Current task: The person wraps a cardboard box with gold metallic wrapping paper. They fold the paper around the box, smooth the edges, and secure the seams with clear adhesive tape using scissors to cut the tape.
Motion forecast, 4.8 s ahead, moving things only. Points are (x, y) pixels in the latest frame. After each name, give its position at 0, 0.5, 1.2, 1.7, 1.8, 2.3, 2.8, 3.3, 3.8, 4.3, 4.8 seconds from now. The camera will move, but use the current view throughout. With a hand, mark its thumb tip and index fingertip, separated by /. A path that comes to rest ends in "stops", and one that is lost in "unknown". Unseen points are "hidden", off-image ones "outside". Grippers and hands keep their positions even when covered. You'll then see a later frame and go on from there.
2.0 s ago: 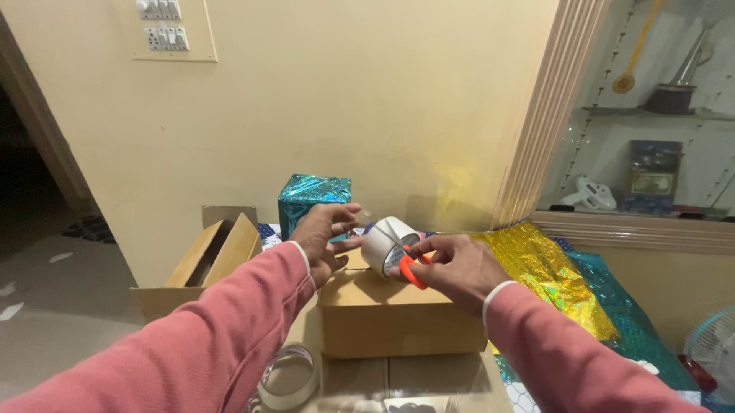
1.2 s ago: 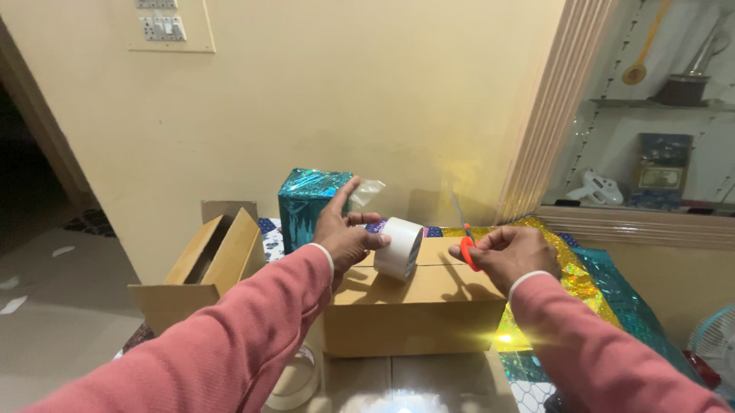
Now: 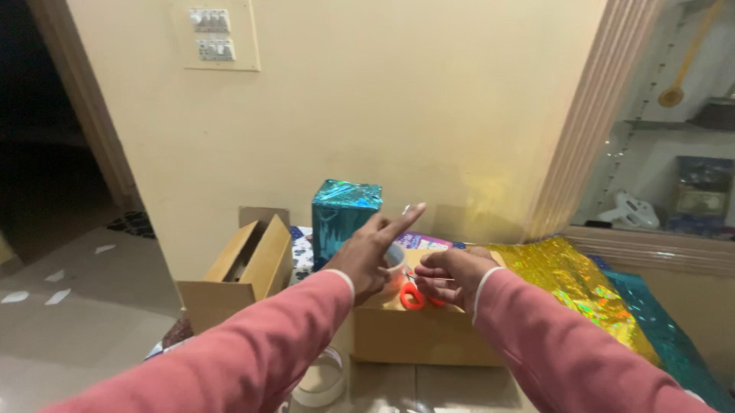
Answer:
clear tape roll: (390, 264) (381, 252) stops
strip of clear tape: (409, 211) (461, 199) (541, 228) (540, 239) (534, 238) (560, 237) (535, 229) (541, 241) (497, 260) (489, 274) (490, 274)
left hand: (394, 270)/(423, 203) (444, 220)/(456, 179) (522, 228)/(537, 213) (513, 241)/(528, 228) (499, 246)/(508, 230) (528, 237)/(536, 230) (518, 216)/(527, 221) (542, 256)/(515, 211) (484, 254)/(474, 242) (476, 258)/(477, 259) (476, 275)/(477, 266)
right hand: (428, 258)/(428, 259) (497, 196)/(475, 204) (553, 224)/(541, 227) (551, 237)/(542, 238) (565, 245)/(540, 236) (547, 249)/(559, 217) (554, 235)/(550, 224) (553, 238)/(545, 239) (510, 260)/(506, 249) (495, 276)/(497, 266) (496, 274)/(496, 275)

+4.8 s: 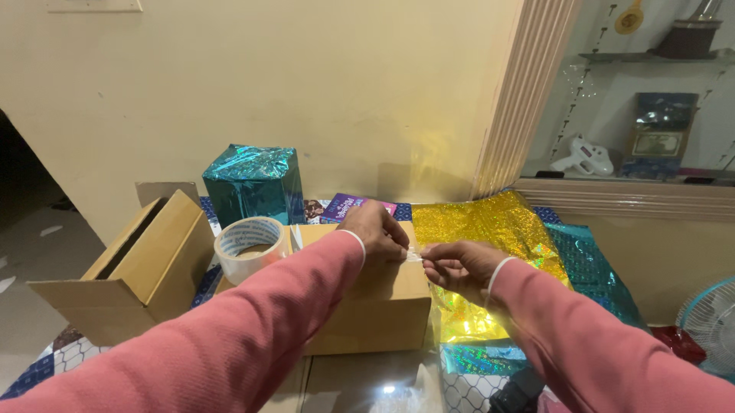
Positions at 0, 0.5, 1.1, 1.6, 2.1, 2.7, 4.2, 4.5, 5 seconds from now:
orange-handled scissors: (292, 268) (292, 268) (292, 268) (292, 268) (292, 268) (292, 268) (195, 356) (211, 350) (210, 345)
clear tape roll: (252, 249) (252, 249) (252, 249) (252, 249) (252, 249) (255, 248) (175, 369) (166, 372) (198, 358)
left hand: (400, 254)/(404, 243) (403, 258)/(404, 231) (400, 261)/(396, 258) (391, 271)/(384, 264) (380, 319)/(367, 243) (285, 280)/(292, 251) (207, 388)/(194, 318) (206, 381)/(200, 313) (199, 377)/(201, 304)
right hand: (427, 251)/(428, 251) (426, 261)/(438, 262) (429, 265)/(421, 244) (436, 302)/(418, 267) (385, 285)/(402, 247) (370, 294)/(389, 242) (222, 367)/(214, 351) (234, 371)/(229, 349) (258, 380)/(241, 349)

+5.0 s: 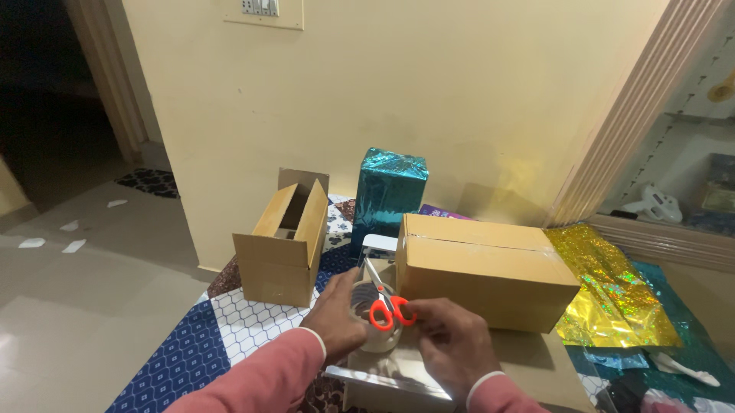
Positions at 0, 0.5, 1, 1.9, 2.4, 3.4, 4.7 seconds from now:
orange-handled scissors: (385, 298) (369, 298) (373, 299) (373, 311) (419, 305) (439, 154) (381, 133)
clear tape roll: (373, 307) (357, 300) (360, 304) (360, 322) (406, 318) (429, 168) (377, 146)
clear tape roll: (379, 341) (357, 335) (357, 341) (359, 354) (408, 356) (423, 194) (377, 163)
left hand: (360, 326)/(353, 269) (352, 299)/(338, 293) (346, 297)/(347, 291) (350, 297)/(329, 303) (415, 299)/(382, 310) (442, 147)/(431, 158) (376, 127)/(356, 141)
right hand: (421, 333)/(407, 306) (373, 311)/(371, 315) (376, 307)/(383, 320) (375, 318)/(393, 331) (428, 317)/(437, 318) (447, 161)/(436, 161) (431, 194)/(428, 190)

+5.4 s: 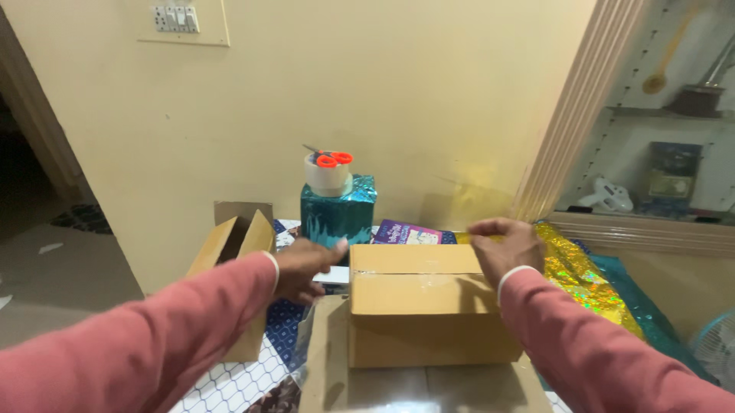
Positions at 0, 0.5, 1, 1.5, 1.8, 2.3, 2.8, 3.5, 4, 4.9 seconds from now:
closed cardboard box: (431, 306) (426, 310) (408, 322) (408, 324) (405, 322) (410, 322) (428, 329) (461, 315) (446, 317) (456, 323)
left hand: (347, 242)/(329, 270) (357, 285)/(356, 297) (337, 296)/(329, 296) (340, 301)/(328, 306) (339, 298)/(321, 286) (327, 298)/(316, 290) (344, 290)/(301, 255) (404, 358)/(390, 272) (400, 359)/(385, 275) (389, 360)/(386, 276)
right hand: (478, 242)/(477, 234) (487, 290)/(489, 301) (460, 306)/(481, 270) (417, 263)/(417, 209) (418, 288)/(419, 242) (454, 306)/(474, 262) (450, 317)/(458, 279) (475, 367)/(465, 280) (512, 334)/(516, 287) (580, 298)/(571, 298)

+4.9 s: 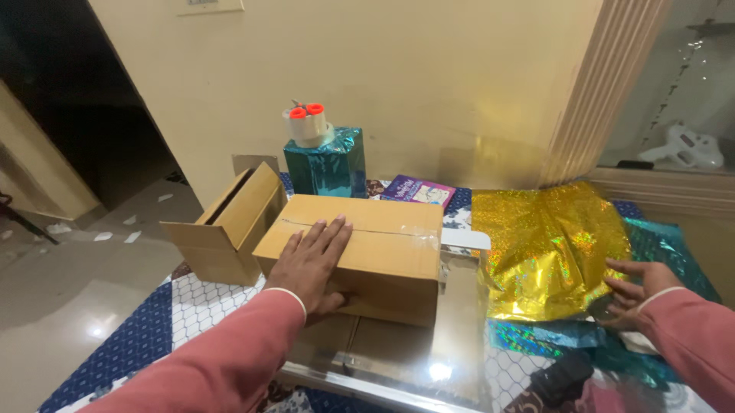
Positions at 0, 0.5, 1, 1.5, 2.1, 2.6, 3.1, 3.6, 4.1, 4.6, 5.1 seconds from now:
closed cardboard box: (356, 259) (356, 259) (356, 259) (356, 259) (356, 259) (356, 259) (356, 259) (400, 295) (492, 304) (709, 313) (734, 259)
gold metallic wrapping paper: (549, 250) (580, 259) (604, 156) (446, 244) (273, 294) (151, 391) (247, 292) (278, 272) (329, 254) (387, 301) (428, 316)
left hand: (345, 300)/(347, 223) (341, 293)/(349, 222) (468, 139)/(446, 119) (390, 137)/(391, 117) (248, 272)/(247, 262) (250, 241)/(251, 233) (155, 233)/(156, 244) (176, 251)/(172, 252) (257, 233)/(268, 238) (331, 187)/(339, 194) (330, 239)/(314, 240)
right hand: (612, 265)/(605, 266) (639, 219)/(641, 209) (579, 44)/(559, 32) (431, 92)/(456, 14) (459, 219)/(468, 181) (330, 163)/(325, 128) (466, 230)/(510, 229) (459, 258)/(474, 273) (607, 288)/(598, 296) outside outside

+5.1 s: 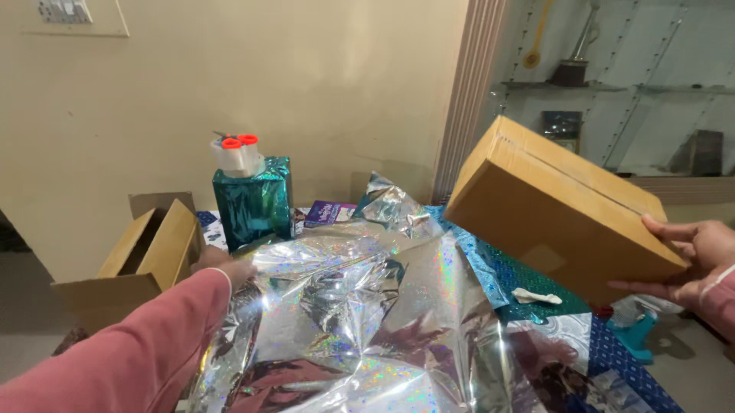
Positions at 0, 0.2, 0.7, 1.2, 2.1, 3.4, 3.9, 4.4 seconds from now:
closed cardboard box: (557, 212) (522, 186) (354, 234) (337, 290) (333, 297) (353, 286) (353, 286) (350, 296)
gold metallic wrapping paper: (362, 315) (353, 319) (341, 350) (343, 384) (338, 396) (329, 396) (331, 388) (336, 389)
left hand: (252, 263)/(231, 269) (242, 256)/(228, 270) (218, 274)/(183, 285) (251, 286)/(238, 294) (246, 264)/(241, 291) (216, 348)/(211, 341) (197, 387)/(198, 344) (227, 358)/(213, 350)
right hand: (645, 218)/(631, 247) (615, 193)/(598, 213) (441, 221)/(437, 239) (404, 259)/(411, 273) (410, 248)/(412, 273) (468, 324)/(460, 319) (476, 337)/(474, 330) (412, 274)/(410, 289)

